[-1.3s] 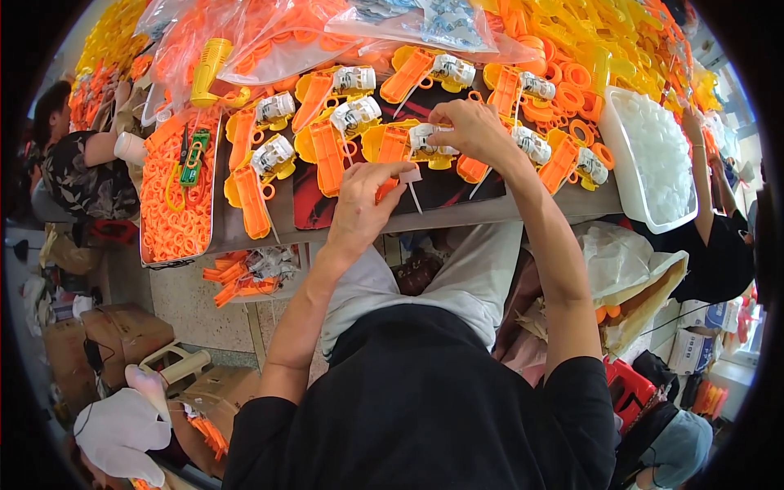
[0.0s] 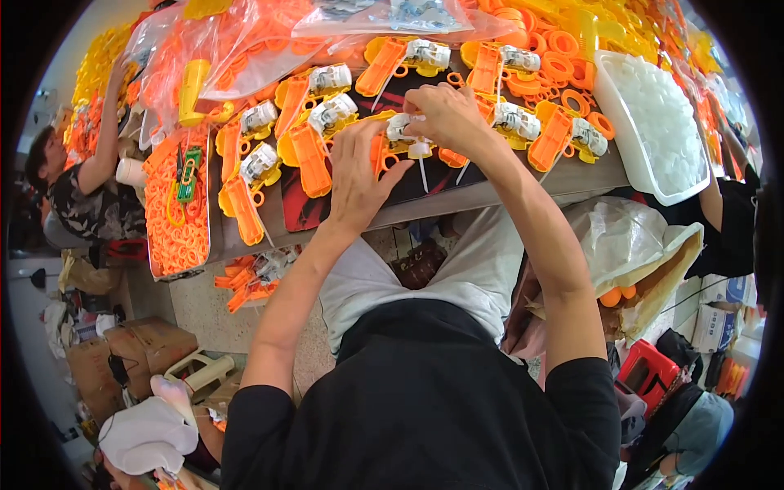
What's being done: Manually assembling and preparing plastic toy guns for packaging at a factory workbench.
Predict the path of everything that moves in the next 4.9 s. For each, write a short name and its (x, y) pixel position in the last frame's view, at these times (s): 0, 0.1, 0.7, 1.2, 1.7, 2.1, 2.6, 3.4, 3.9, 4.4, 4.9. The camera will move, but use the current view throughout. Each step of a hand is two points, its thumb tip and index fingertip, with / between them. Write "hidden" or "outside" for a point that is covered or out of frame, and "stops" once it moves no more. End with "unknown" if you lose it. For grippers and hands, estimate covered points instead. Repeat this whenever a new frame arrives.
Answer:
orange and yellow toy gun with white mechanism: (392, 132) (396, 133) (405, 131) (416, 127) (389, 132) stops
left hand: (404, 166)/(398, 133) (406, 168)/(397, 134) (408, 170)/(411, 143) (432, 164)/(431, 144) (331, 173)/(327, 163) (152, 146)/(149, 146) (169, 124)/(161, 127) (143, 125)/(153, 125) (161, 113)/(168, 123) (97, 113)/(107, 115) (156, 113)/(147, 114)
right hand: (410, 134)/(414, 117) (415, 136)/(423, 116) (429, 196)/(427, 185) (680, 156)/(682, 154) (668, 126)/(674, 127) (512, 133)/(519, 130) (511, 140)/(519, 144) stops

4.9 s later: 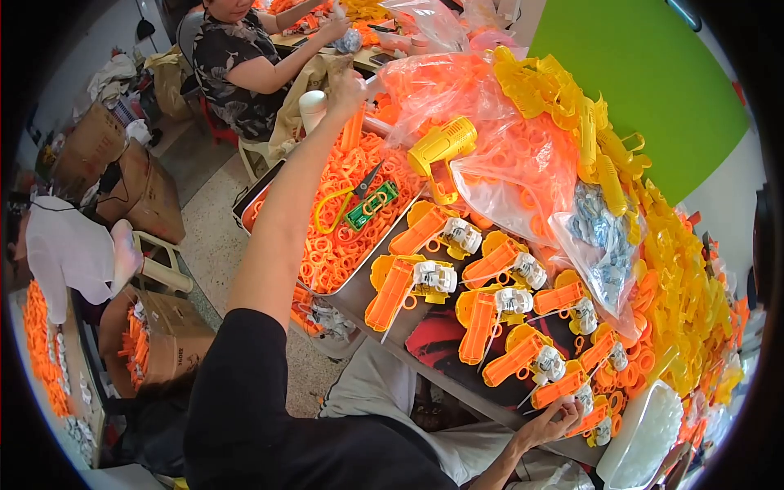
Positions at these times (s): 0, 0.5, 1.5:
left hand: (367, 89)/(359, 80) (381, 122)/(360, 94) (370, 94)/(368, 86)

